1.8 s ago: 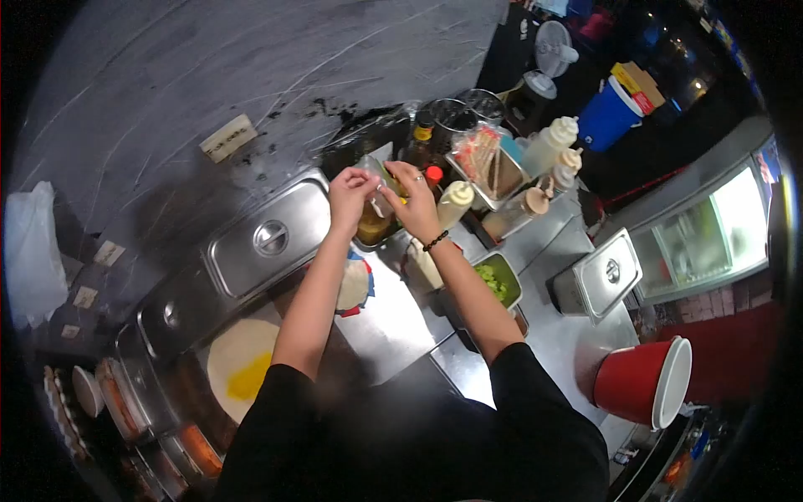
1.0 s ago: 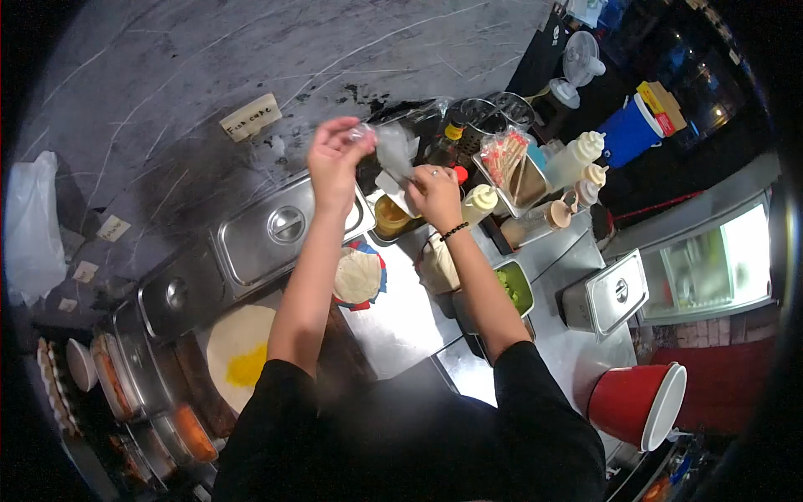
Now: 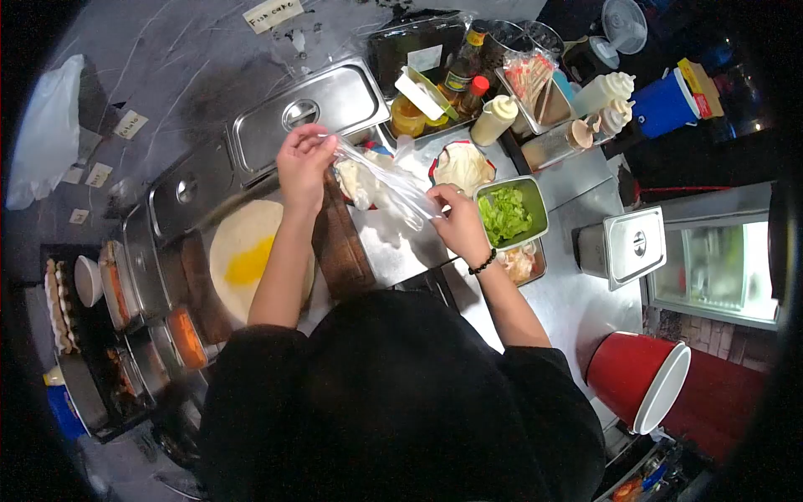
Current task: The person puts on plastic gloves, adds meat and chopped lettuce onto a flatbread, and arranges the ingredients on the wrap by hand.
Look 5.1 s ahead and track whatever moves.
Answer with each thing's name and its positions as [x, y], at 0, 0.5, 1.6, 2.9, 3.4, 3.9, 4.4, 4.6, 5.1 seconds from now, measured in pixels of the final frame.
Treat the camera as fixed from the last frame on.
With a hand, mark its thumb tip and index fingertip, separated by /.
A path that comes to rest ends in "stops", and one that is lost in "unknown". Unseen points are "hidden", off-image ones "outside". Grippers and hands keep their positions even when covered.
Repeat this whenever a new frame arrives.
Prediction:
green cardboard glove box: [425, 95] [425, 95] [425, 95] [425, 95] [425, 95] [433, 87] [434, 72] [444, 75] [444, 75]
clear plastic glove: [389, 182] [411, 216] [412, 187] [408, 198] [392, 178] [392, 178] [392, 178] [392, 178] [431, 179]
clear plastic glove: [389, 182] [410, 218] [418, 206] stops
left hand: [331, 134]/[322, 125] [332, 166]/[323, 149] [376, 192]/[380, 182] [378, 183]/[386, 175] [392, 133]/[393, 116] [434, 102]/[418, 101] [439, 84]/[411, 57] [402, 176]/[394, 166] [409, 168]/[401, 130]
right hand: [428, 207]/[429, 199] [472, 207]/[468, 210] [467, 181]/[468, 181] [479, 151]/[477, 145] [424, 114]/[430, 99] [440, 87]/[440, 71] [448, 66]/[460, 61] [414, 166]/[429, 153] [429, 179]/[431, 164]

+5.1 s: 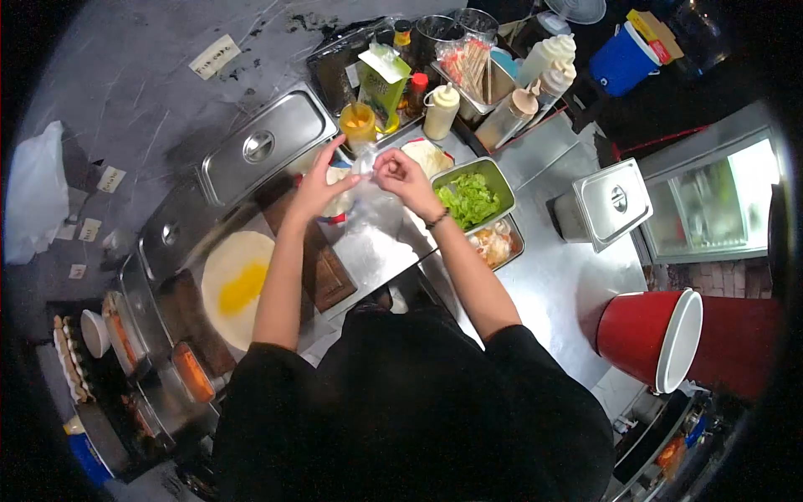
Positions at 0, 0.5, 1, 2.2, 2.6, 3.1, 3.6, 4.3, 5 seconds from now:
clear plastic glove: [368, 176] [469, 281] [364, 317] [246, 368] [278, 377] [352, 370] hidden hidden hidden
left hand: [356, 173]/[344, 140] [411, 261]/[419, 256] [376, 315]/[367, 323] [314, 384]/[314, 362] [352, 390]/[365, 372] [404, 400]/[411, 387] [388, 272]/[391, 284] [477, 306]/[479, 295] [458, 287]/[464, 275]
right hand: [377, 179]/[376, 164] [479, 239]/[469, 223] [368, 332]/[372, 307] [298, 342]/[296, 321] [321, 323]/[304, 292] [413, 287]/[385, 269] [484, 261]/[440, 248] [479, 183]/[430, 173] [508, 172]/[491, 166]

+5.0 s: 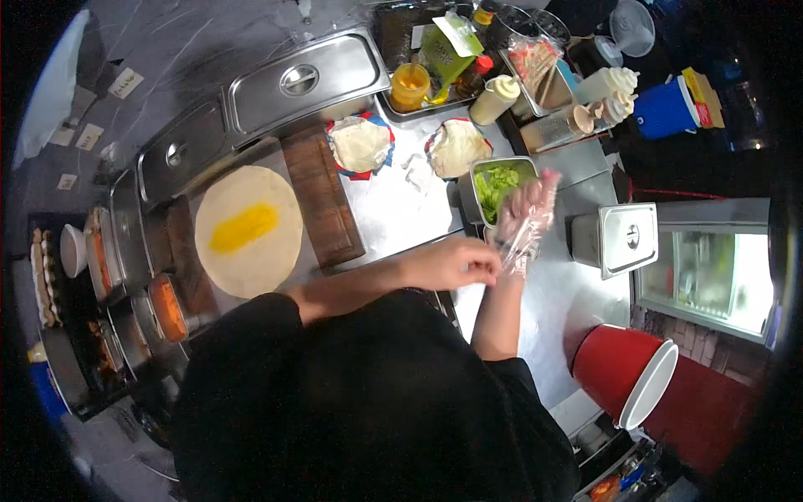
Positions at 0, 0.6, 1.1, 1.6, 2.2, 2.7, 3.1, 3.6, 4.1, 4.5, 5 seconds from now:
clear plastic glove: [414, 186] [372, 183] [426, 276] [409, 266] [268, 259] [248, 284] [252, 283] [248, 322] [232, 326] [228, 338] hidden
left hand: [487, 281]/[494, 270] [377, 196]/[374, 188] [371, 280]/[372, 263] [359, 281]/[353, 265] [237, 285]/[231, 278] [236, 301]/[229, 295] [208, 296]/[206, 296] [242, 339]/[234, 314] [198, 348]/[220, 316] [177, 342]/[186, 296] [129, 378]/[108, 357]
right hand: [559, 183]/[546, 171] [465, 241]/[485, 207] [438, 271]/[434, 264] [394, 278]/[404, 264] [261, 312]/[274, 292] [239, 309]/[245, 306] [245, 297]/[247, 284] [216, 323]/[219, 321] [249, 380]/[237, 386] [267, 404]/[248, 413] [211, 379]/[198, 375]

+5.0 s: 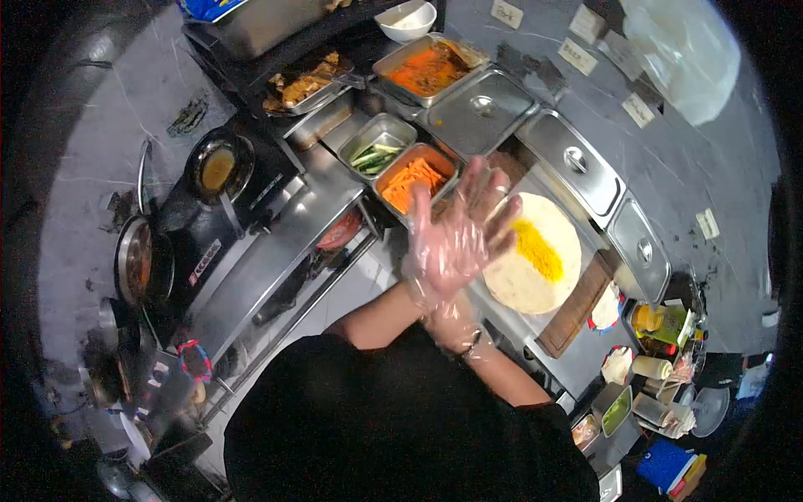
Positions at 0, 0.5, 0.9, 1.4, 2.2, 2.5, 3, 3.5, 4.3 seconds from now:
piece of browned meat: hidden hidden hidden hidden hidden hidden hidden [381, 160] [531, 250]
left hand: [414, 179]/[477, 156] [399, 101]/[421, 104] [303, 86]/[297, 79] [299, 90]/[297, 85] [308, 84]/[296, 79] [327, 82]/[309, 89] [302, 95]/[292, 96] [389, 151]/[397, 150] [529, 235]/[531, 222]
right hand: [426, 290]/[426, 273] [432, 260]/[433, 263] [418, 208]/[432, 212] [442, 231]/[452, 220] [461, 263]/[467, 250] [444, 254]/[450, 240] [445, 252]/[448, 239] [460, 248]/[474, 227] [545, 255]/[555, 248]

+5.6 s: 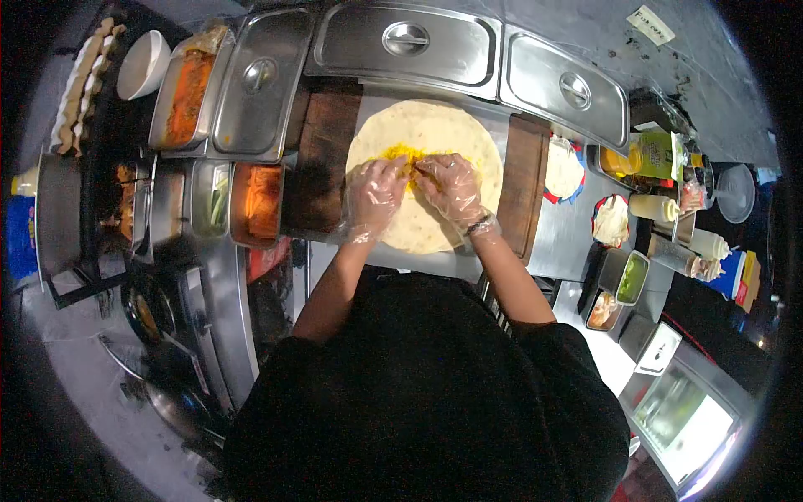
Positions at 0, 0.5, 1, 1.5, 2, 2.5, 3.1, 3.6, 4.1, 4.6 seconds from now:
piece of browned meat: [412, 166] [412, 168] [414, 168] [424, 176] stops
piece of browned meat: hidden hidden hidden hidden hidden hidden hidden hidden [186, 191] [449, 179]
left hand: [405, 173]/[402, 162] [402, 165]/[397, 159] [395, 166]/[380, 134] [408, 192]/[417, 136] [304, 224]/[291, 189] [214, 273]/[219, 260] [214, 258]/[220, 258] [216, 271]/[217, 262] [223, 263]/[222, 251] [363, 216]/[364, 196]
right hand: [424, 174]/[422, 164] [425, 176]/[423, 164] [438, 181]/[439, 151] [432, 189]/[439, 148] [261, 155]/[257, 129] [128, 226]/[134, 217] [149, 192]/[150, 180] [144, 193]/[141, 179] [168, 218]/[171, 204] [447, 185]/[451, 166]

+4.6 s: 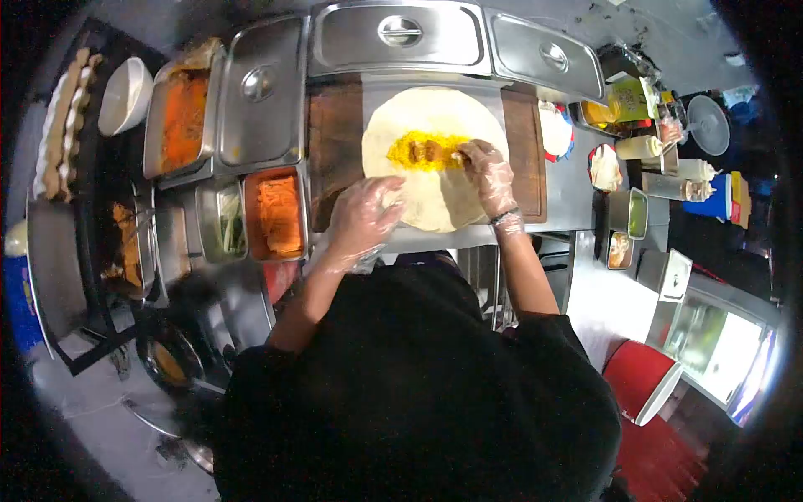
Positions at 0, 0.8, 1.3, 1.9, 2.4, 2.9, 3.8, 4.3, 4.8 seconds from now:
piece of browned meat: [460, 156] [464, 144] [478, 142] [468, 144] [468, 152] [460, 151] stops
left hand: [399, 199]/[397, 180] [456, 158]/[456, 140] [466, 132]/[464, 120] [467, 139]/[462, 139] [454, 129]/[451, 127] [419, 151]/[415, 139] [437, 170]/[435, 120] [440, 158]/[435, 119] [443, 142]/[445, 145]
right hand: [462, 160]/[463, 142] [475, 151]/[480, 140] [488, 143]/[492, 136] [486, 144]/[486, 141] [488, 161]/[486, 150] [460, 178]/[459, 172] [467, 165]/[460, 123] [466, 164]/[472, 124] [616, 215]/[620, 211]

